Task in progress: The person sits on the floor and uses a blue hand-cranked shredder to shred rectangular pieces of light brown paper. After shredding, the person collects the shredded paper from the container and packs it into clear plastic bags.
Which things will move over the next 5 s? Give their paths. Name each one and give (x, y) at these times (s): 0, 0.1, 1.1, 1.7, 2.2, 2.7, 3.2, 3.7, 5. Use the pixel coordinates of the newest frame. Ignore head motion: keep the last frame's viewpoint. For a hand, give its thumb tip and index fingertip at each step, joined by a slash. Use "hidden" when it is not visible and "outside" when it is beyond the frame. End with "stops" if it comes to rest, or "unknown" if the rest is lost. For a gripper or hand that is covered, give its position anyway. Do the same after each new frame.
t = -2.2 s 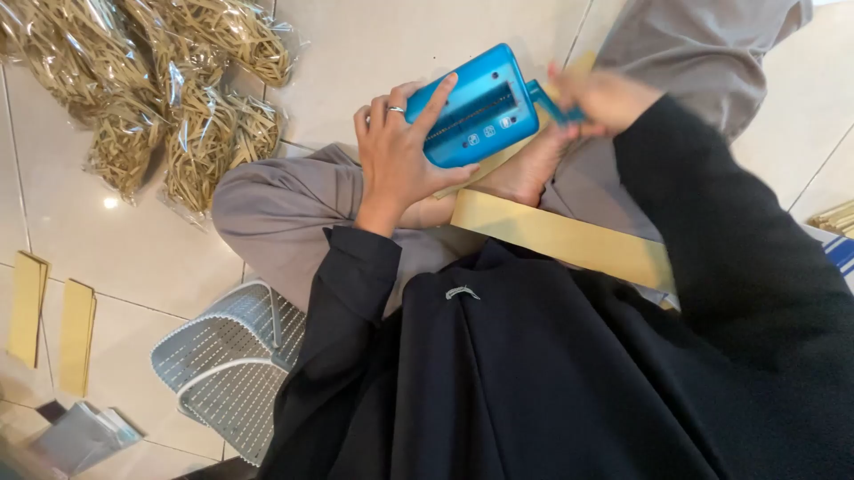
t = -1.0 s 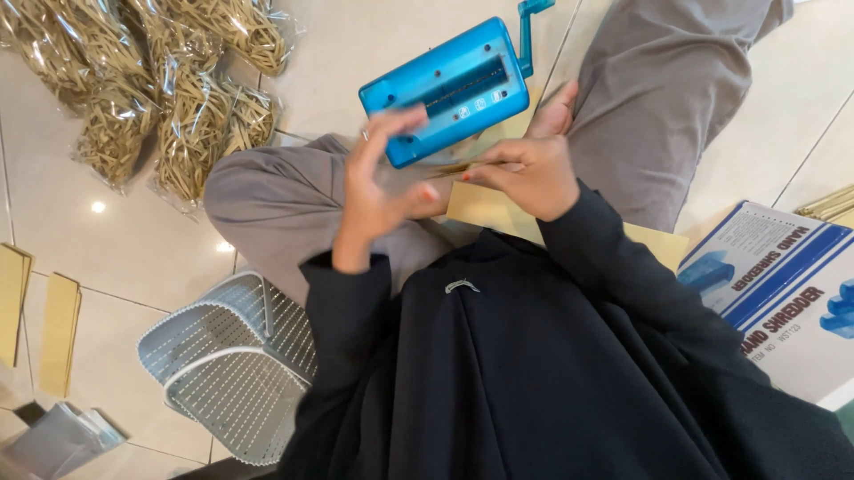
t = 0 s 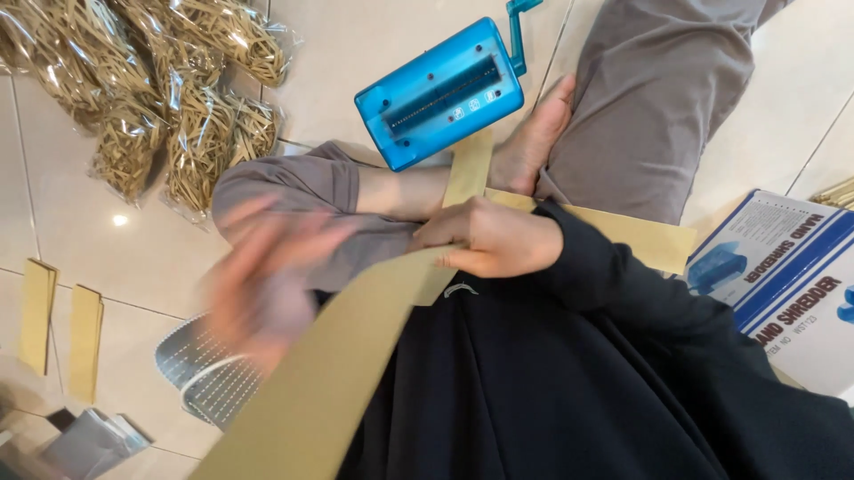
blue hand-cranked shredder: (439, 93) (439, 93) (463, 75) (459, 72) (463, 82) (458, 82) (461, 88) (471, 82) (473, 91)
light brown paper strips: (334, 360) (259, 237) (503, 180) (392, 85) stops
left hand: (295, 333)/(273, 231) (439, 223)/(446, 186) (458, 117)/(424, 45) (456, 109)/(417, 42) (474, 123)/(417, 40) (459, 126)/(410, 44) (469, 134)/(416, 50) (470, 132)/(412, 48) (476, 135)/(438, 46)
right hand: (427, 261)/(406, 254) (429, 238)/(422, 223) (479, 135)/outside (538, 16)/(537, 31) (512, 46)/(521, 57) outside (577, 96)/(566, 76) outside (559, 49)/(560, 8)

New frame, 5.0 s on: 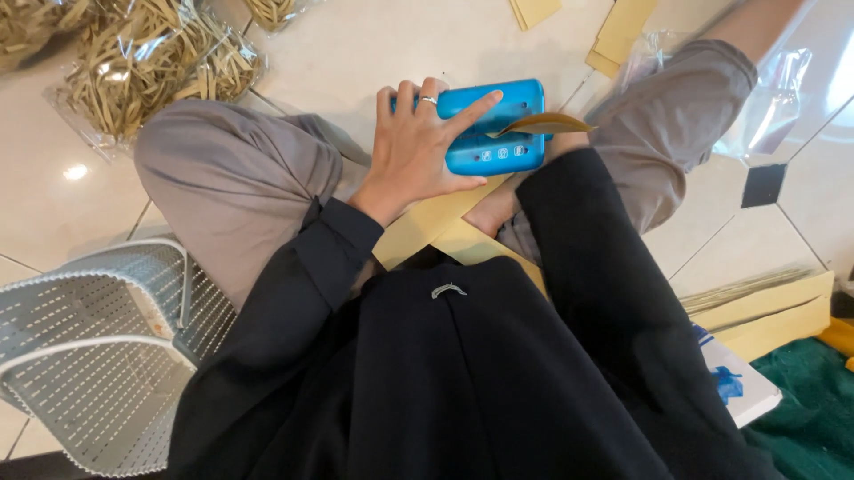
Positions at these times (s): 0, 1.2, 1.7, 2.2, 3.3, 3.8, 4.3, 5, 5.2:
blue hand-cranked shredder: (478, 128) (479, 126) (482, 129) (484, 133) (488, 143) stops
light brown paper strip: (427, 220) (427, 220) (427, 220) (427, 220) (445, 224) (533, 217) (527, 229) (471, 213) (446, 190)
light brown paper strip: (494, 253) (494, 253) (494, 253) (494, 253) (559, 237) (651, 155) (559, 217) (480, 223) (455, 200)
left hand: (487, 178)/(497, 90) (486, 175)/(497, 96) (493, 176)/(500, 97) (495, 182)/(506, 104) (400, 258)/(395, 264) (459, 297)/(452, 230) (483, 281)/(483, 243) (496, 281)/(470, 238) (478, 223)/(495, 216)
right hand: (541, 117)/(552, 84) (575, 175)/(575, 139) (549, 134)/(553, 126) (574, 63)/(579, 74) (550, 245)/(553, 247) (605, 173)/(613, 147) (610, 215)/(558, 171) (450, 295)/(434, 284) (437, 300)/(423, 318)

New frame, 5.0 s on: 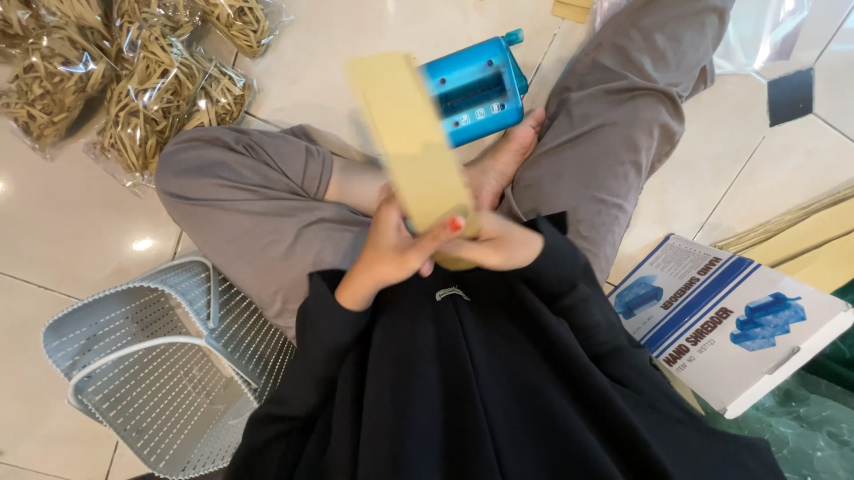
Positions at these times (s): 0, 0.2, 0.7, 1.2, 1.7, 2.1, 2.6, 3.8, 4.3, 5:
blue hand-cranked shredder: (460, 96) (460, 96) (460, 96) (469, 94) (452, 90) (450, 81) (457, 101) stops
light brown paper strip: (414, 147) (369, 118) (270, 10) outside (528, 41) (505, 84) outside stops
light brown paper strip: (414, 147) (370, 117) outside outside (545, 24) (508, 80) outside stops
left hand: (465, 219)/(437, 186) (426, 158)/(450, 155) (418, 114)/(463, 146) (516, 53)/(509, 84) (514, 60)/(518, 82) (491, 97)/(496, 84) (471, 138)/(426, 63) (467, 136)/(426, 48) (463, 137)/(427, 59) (469, 134)/(443, 51)
right hand: (434, 250)/(418, 242) (415, 251)/(408, 273) (474, 177)/(469, 149) (491, 142)/(509, 30) (497, 140)/(510, 58) (493, 132)/(516, 89) (514, 123)/(523, 131) (556, 85)/(553, 62) (521, 103)/(522, 77) (500, 47)/(504, 44)

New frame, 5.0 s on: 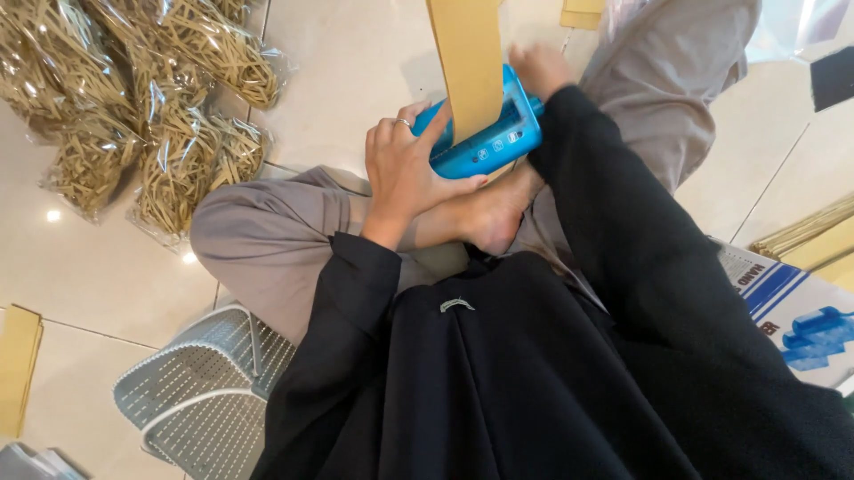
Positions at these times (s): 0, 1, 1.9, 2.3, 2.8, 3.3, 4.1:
left hand: (485, 177)/(453, 102) (486, 186)/(462, 104) (493, 187)/(470, 103) (495, 187)/(472, 104) (495, 187)/(473, 103) (494, 184)/(474, 106) (496, 198)/(469, 115)
right hand: (511, 64)/(514, 59) (561, 149)/(557, 126) (582, 114)/(595, 161) (514, 32)/(518, 24) (582, 98)/(575, 77) (515, 78)/(517, 68) (533, 66)/(531, 103)

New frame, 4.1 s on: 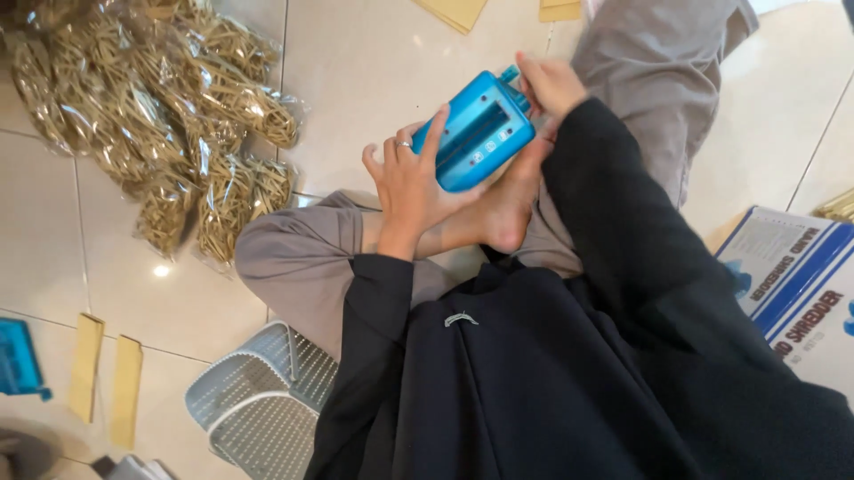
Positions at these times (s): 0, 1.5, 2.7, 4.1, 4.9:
blue hand-cranked shredder: (471, 133) (435, 121) (329, 133) (362, 117) (359, 126)
clear container of shredded paper: hidden (486, 134) (459, 141) stops
left hand: (488, 184)/(443, 108) (458, 174)/(395, 92) (357, 164)/(304, 126) (392, 139)/(321, 111) (320, 140)/(303, 130)
right hand: (518, 56)/(524, 91) (444, 130)/(439, 130) (504, 115)/(495, 86) (705, 49)/(686, 47) outside

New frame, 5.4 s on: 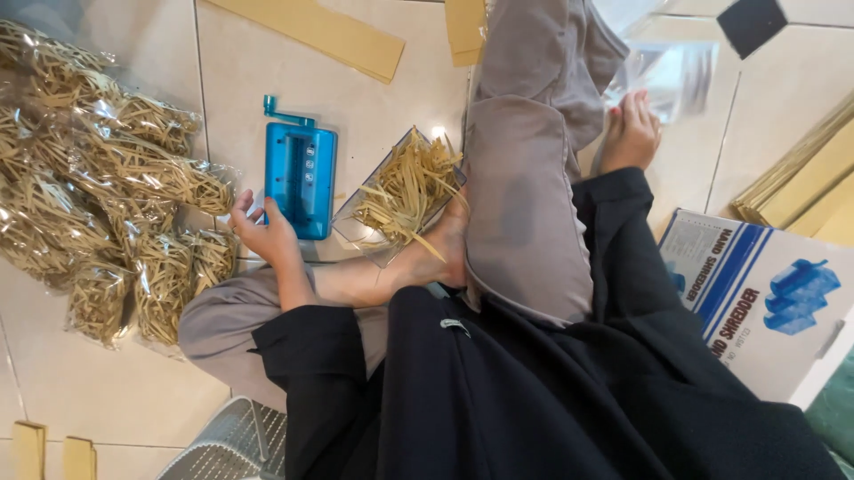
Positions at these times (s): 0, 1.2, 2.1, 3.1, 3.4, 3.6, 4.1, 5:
clear plastic bag: (660, 80) (470, 246) (375, 304) (333, 373) (433, 350) (429, 290) (408, 371) (374, 362)
stack of clear plastic bags: (663, 80) (660, 123) stops
left hand: (265, 200)/(249, 191) (395, 331)/(349, 266) (371, 361)/(305, 306) (245, 462)/(236, 462) (331, 427)/(324, 418) (406, 396)/(395, 391) (443, 396)/(416, 362) (360, 374)/(361, 362)
right hand: (615, 106)/(629, 87) (471, 226)/(474, 229) (437, 322)/(441, 322) (432, 327)/(424, 319) (428, 439)/(384, 362) (463, 314)/(454, 314) (438, 343)/(440, 338) (409, 382)/(393, 357)

